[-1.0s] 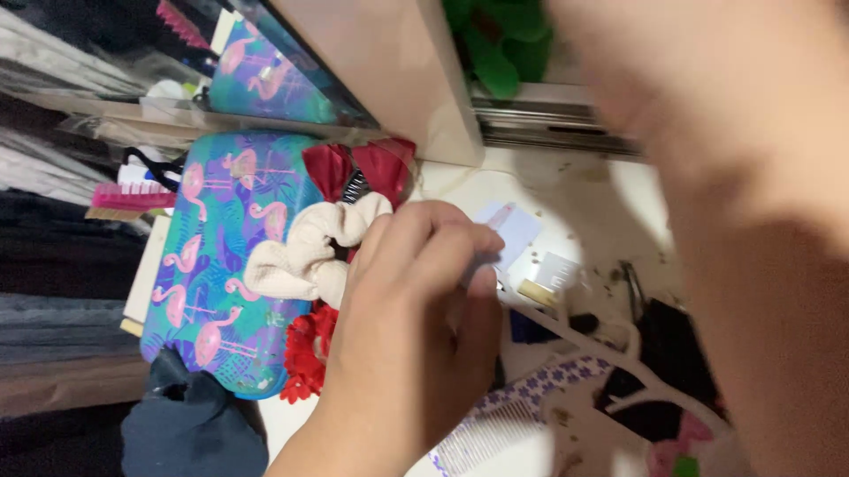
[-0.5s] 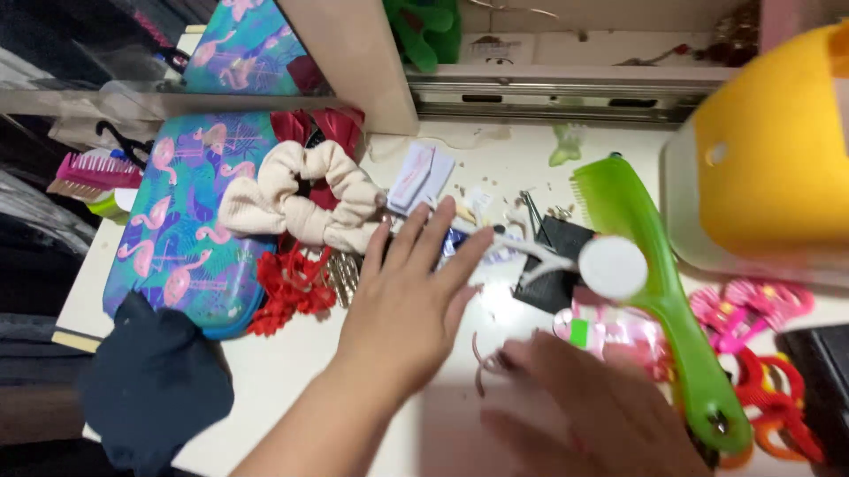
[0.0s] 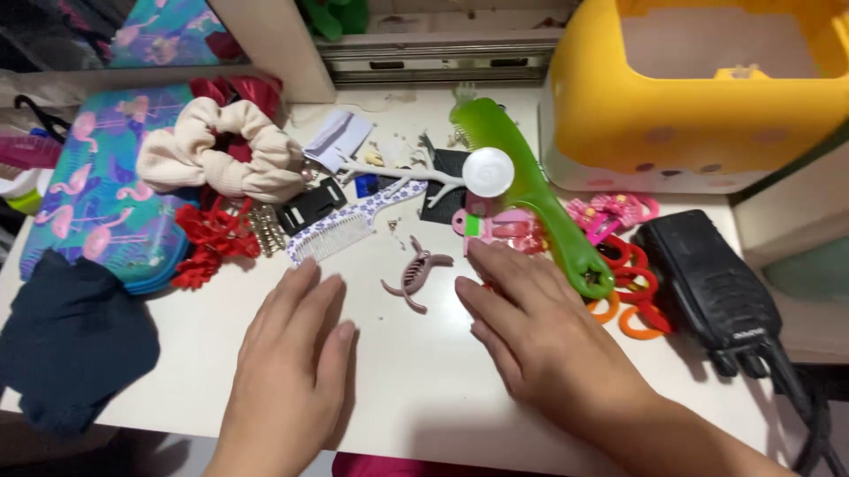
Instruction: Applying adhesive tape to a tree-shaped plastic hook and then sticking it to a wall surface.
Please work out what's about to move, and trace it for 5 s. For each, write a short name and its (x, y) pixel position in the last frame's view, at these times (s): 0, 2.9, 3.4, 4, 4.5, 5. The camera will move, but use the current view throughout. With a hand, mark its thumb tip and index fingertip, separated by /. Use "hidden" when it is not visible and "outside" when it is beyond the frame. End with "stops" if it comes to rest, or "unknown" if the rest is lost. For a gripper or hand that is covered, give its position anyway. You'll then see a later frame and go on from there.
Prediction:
white tree-shaped plastic hook: (422, 175) (422, 175) (422, 175) (422, 175) (422, 175) (449, 144)
roll of clear adhesive tape: hidden (422, 48) (610, 94) (590, 248) (572, 322) (608, 300)
left hand: (346, 326)/(334, 279) (354, 11)/(387, 31) (312, 157)/(299, 136) (597, 222)/(578, 268) (487, 285)/(509, 308) (473, 165)/(459, 124)
right hand: (476, 338)/(464, 290) outside/(489, 11) outside/(706, 4) (615, 220)/(612, 210) (668, 224)/(642, 245) (646, 174)/(629, 215)

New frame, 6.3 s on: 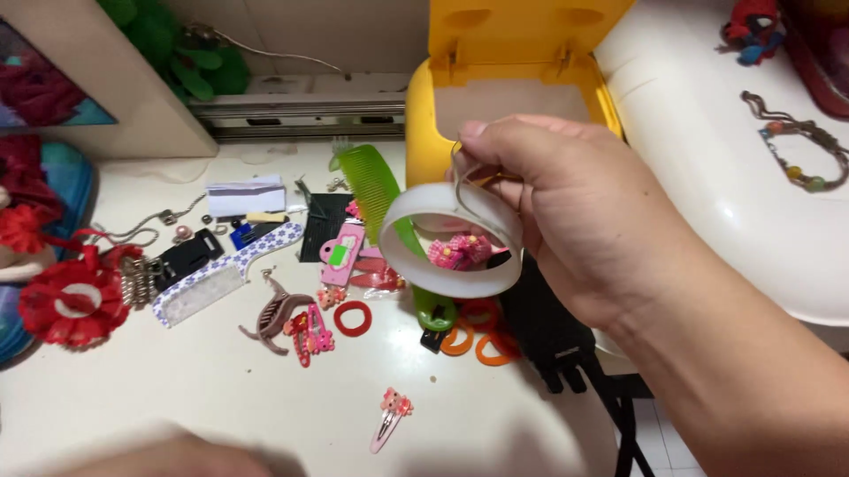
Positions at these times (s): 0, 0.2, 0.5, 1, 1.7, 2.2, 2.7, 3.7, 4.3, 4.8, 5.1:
white tree-shaped plastic hook: hidden hidden (259, 386) (364, 296) (405, 299) (382, 48) (359, 78) (340, 316) (342, 300) (325, 297) (314, 309)
roll of clear adhesive tape: (451, 241) (424, 258) (445, 251) (458, 182) (485, 159) (491, 123) (495, 154) (501, 201) (510, 207) (498, 224) (551, 212)
right hand: (483, 125)/(471, 149) (448, 149)/(437, 174) (436, 158)/(429, 184) (407, 154)/(441, 169) (404, 140)/(429, 145) (436, 125)/(444, 133) (436, 113)/(433, 83) (410, 133)/(446, 145) (390, 144)/(442, 150) (427, 160)/(481, 172) (383, 167)/(434, 170)

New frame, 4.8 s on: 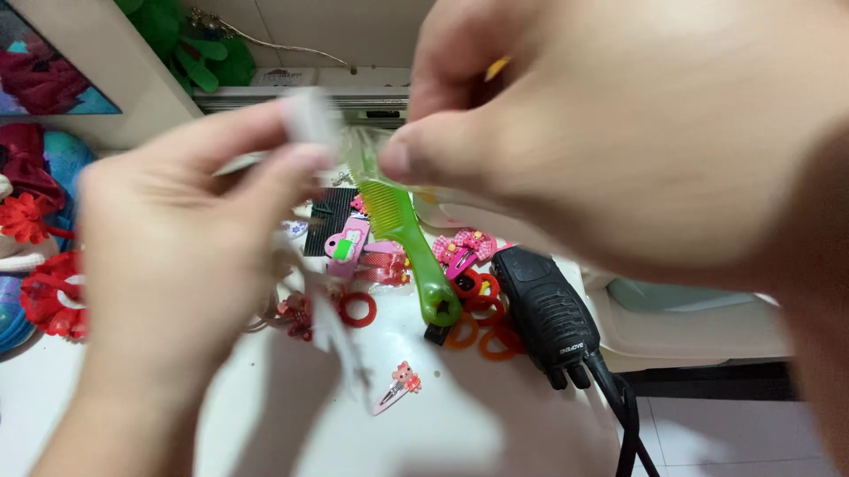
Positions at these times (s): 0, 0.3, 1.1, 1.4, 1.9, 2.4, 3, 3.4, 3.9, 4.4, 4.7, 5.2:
white tree-shaped plastic hook: (318, 291) (309, 304) (335, 316) (343, 303) (342, 308) (339, 300) (347, 156) (349, 164) (351, 312) (369, 303) (284, 205) (271, 225)
roll of clear adhesive tape: (491, 215) (547, 202) (527, 185) (518, 184) (521, 193) (482, 204) (447, 213) (426, 219) (456, 212) (434, 220) (312, 164) (309, 210)
left hand: (315, 163)/(310, 114) (259, 162)/(303, 131) (290, 152)/(357, 126) (291, 152)/(358, 119) (309, 168)/(361, 133) (343, 180)/(365, 152) (355, 165)/(342, 136) (355, 166)/(342, 151) (376, 192)/(368, 177) (360, 195)/(347, 192) (314, 202)/(312, 208) (266, 240)/(280, 214)
right hand: (421, 151)/(474, 164) (378, 156)/(428, 160) (347, 154)/(409, 150) (351, 165)/(416, 156) (351, 174)/(402, 159) (367, 200)/(425, 173) (386, 151)/(384, 147) (395, 170)/(404, 137) (371, 204)/(410, 206) (366, 192)/(381, 179) (346, 198)/(334, 153) (322, 235)/(321, 189)

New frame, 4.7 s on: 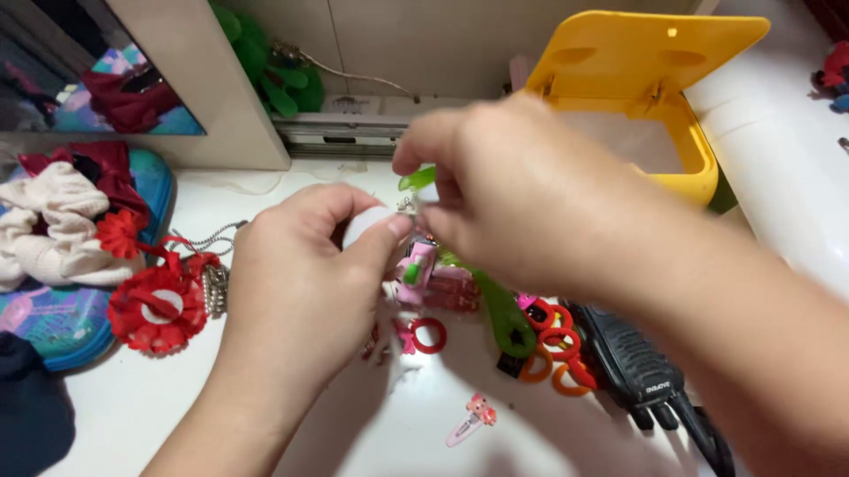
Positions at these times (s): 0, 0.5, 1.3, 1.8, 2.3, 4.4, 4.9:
white tree-shaped plastic hook: (371, 228) (360, 247) (336, 251) (347, 266) (343, 272) (253, 310) (253, 310)
roll of clear adhesive tape: (435, 196) (428, 244) (477, 260) (484, 259) (480, 288) (434, 288) (434, 288)
dark navy cloth: (32, 404) (32, 404) (32, 404) (32, 404) (32, 404) (32, 404) outside
left hand: (401, 226)/(395, 231) (355, 261)/(364, 236) (378, 349)/(395, 299) (390, 349)/(378, 331) (378, 366)/(376, 338) (198, 384)/(188, 352) outside
right hand: (433, 223)/(420, 179) (408, 258)/(403, 212) (422, 309)/(424, 291) (417, 329)/(414, 302) (401, 351)/(407, 337) unknown

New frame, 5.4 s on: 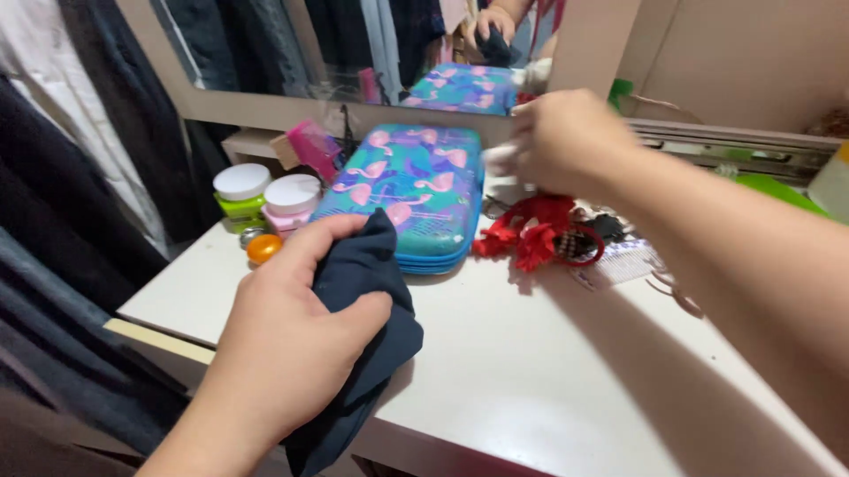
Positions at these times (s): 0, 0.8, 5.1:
cream bow scrunchie: (507, 162) (641, 196) (641, 196)
dark navy cloth: (365, 318) (518, 317) (495, 323)
left hand: (377, 298)/(362, 230) (441, 277)/(448, 201) unknown
right hand: (498, 175)/(507, 149) (502, 290)/(499, 254) (346, 224)/(334, 221)

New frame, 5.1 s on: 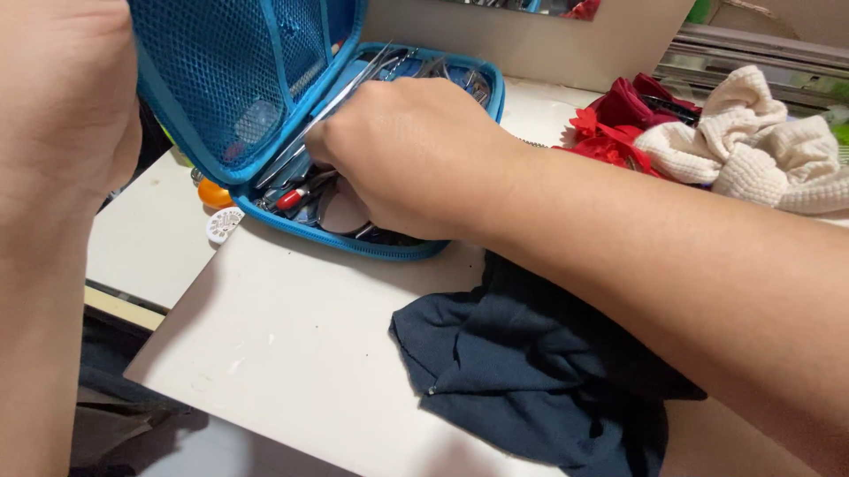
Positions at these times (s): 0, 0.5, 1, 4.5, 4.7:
blue flamingo zip case: hidden hidden (489, 139) outside outside

